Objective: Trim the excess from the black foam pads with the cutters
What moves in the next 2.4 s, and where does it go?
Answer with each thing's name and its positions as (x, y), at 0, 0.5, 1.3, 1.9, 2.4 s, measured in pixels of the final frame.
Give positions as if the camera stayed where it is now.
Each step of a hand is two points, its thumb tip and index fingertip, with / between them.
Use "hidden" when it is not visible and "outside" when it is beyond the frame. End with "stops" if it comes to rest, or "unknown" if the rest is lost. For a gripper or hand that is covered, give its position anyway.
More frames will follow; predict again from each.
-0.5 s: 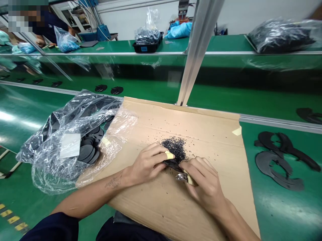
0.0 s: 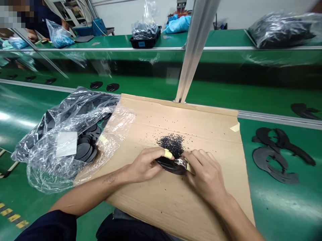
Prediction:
yellow-handled cutters: (185, 165) (185, 167) (187, 161) (190, 171) (193, 164)
stack of black foam pads: (172, 167) (172, 168) (172, 162) (171, 164) (162, 88)
left hand: (163, 159)/(173, 159) (166, 162)/(174, 162) (169, 161)/(177, 155) (174, 158)/(177, 157) (162, 86)/(163, 87)
right hand: (190, 158)/(182, 156) (191, 158)/(182, 160) (196, 159)/(183, 150) (193, 162)/(182, 160) (190, 158)/(188, 156)

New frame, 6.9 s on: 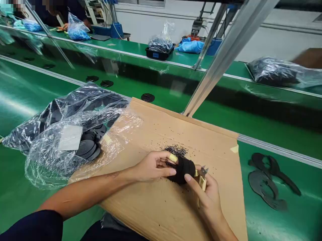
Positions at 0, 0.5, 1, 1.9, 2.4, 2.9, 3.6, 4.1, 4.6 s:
yellow-handled cutters: (203, 180) (197, 172) (196, 170) (207, 182) (200, 182) (199, 184) (194, 193) stops
stack of black foam pads: (181, 170) (180, 167) (180, 166) (186, 169) (180, 169) (178, 170) (176, 178) (176, 179) (173, 178)
left hand: (176, 174)/(176, 165) (174, 165)/(176, 158) (94, 127)/(100, 129) (170, 158)/(178, 163) (172, 162)/(176, 152) (173, 164)/(175, 159) (178, 178)/(186, 169) (176, 178)/(184, 170) (180, 187)/(185, 170)
right hand: (184, 171)/(182, 170) (179, 170)/(180, 164) (180, 167)/(178, 160) (193, 170)/(185, 159) (184, 171)/(181, 168) (184, 172)/(182, 167) (182, 181)/(178, 178) stops

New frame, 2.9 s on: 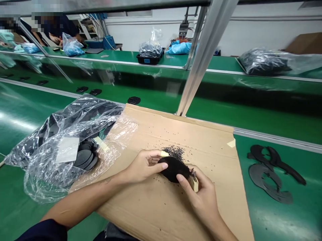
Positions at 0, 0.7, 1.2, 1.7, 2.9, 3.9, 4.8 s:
yellow-handled cutters: (195, 182) (190, 191) (189, 193) (191, 193) (191, 191) (184, 181) hidden
stack of black foam pads: (174, 169) (171, 177) (171, 178) (168, 178) (170, 177) (165, 177) (171, 170)
left hand: (168, 164)/(171, 159) (172, 178)/(180, 168) (170, 178)/(178, 169) (174, 186)/(179, 169) (174, 188)/(176, 176) (171, 180)/(176, 175) (176, 176)/(178, 167)
right hand: (179, 171)/(178, 166) (178, 180)/(173, 177) (178, 182)/(171, 178) (177, 182)/(172, 180) (179, 181)/(174, 181) (182, 172)/(177, 171) unknown

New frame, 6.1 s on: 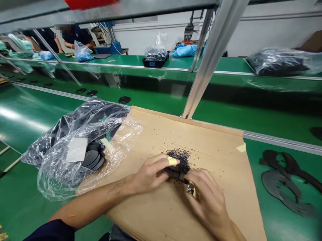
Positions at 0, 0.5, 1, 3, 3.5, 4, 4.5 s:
yellow-handled cutters: (192, 191) (203, 186) (192, 181) hidden hidden (198, 187) (195, 186)
stack of black foam pads: (176, 173) (173, 171) (177, 178) (177, 165) (172, 168) (173, 160) (166, 108)
left hand: (168, 168)/(179, 160) (166, 165)/(177, 163) (172, 175)/(179, 170) (177, 168)/(175, 159) (179, 181)/(179, 167) (171, 153)/(172, 151) (168, 106)/(166, 105)
right hand: (188, 180)/(183, 177) (195, 176)/(192, 162) (191, 176)/(185, 166) unknown

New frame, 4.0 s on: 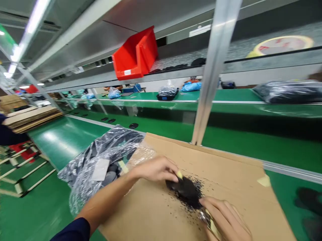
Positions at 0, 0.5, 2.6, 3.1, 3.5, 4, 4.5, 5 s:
yellow-handled cutters: (210, 222) (208, 223) hidden hidden hidden (214, 215) (213, 219) (211, 223)
stack of black foam pads: (182, 187) (177, 136) (159, 134) stops
stack of black foam pads: hidden hidden (107, 175) (147, 183) (183, 190) (184, 203) stops
left hand: (180, 179)/(181, 179) (177, 135)/(175, 134) (116, 180)/(121, 181) unknown
right hand: (210, 213)/(200, 202) (214, 220)/(201, 207) unknown

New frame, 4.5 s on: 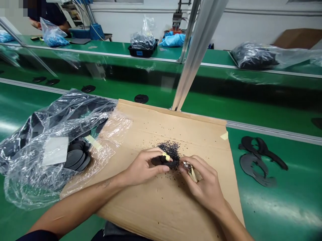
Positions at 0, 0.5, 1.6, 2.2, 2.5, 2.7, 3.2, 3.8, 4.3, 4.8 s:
yellow-handled cutters: (191, 171) (188, 174) (185, 166) (181, 174) (180, 175) (179, 175) (180, 174) (192, 167) (188, 168) (184, 170)
stack of black foam pads: (165, 161) (165, 162) (165, 154) (169, 154) (171, 157) (171, 157) (172, 158) (171, 155) (170, 158) (168, 162)
left hand: (171, 166)/(172, 160) (171, 167)/(171, 162) (166, 153)/(161, 142) (167, 157)/(158, 155) (168, 163)/(160, 161) (167, 162)/(160, 161) (167, 162)/(161, 162) (171, 158)/(162, 156) (130, 151)/(134, 151) (75, 148)/(78, 143)
right hand: (182, 165)/(179, 160) (182, 168)/(176, 162) (180, 163)/(178, 161) (172, 167)/(175, 175) (171, 169)/(173, 177) (170, 169)/(173, 177) (171, 168)/(176, 180) (180, 160)/(180, 161) unknown

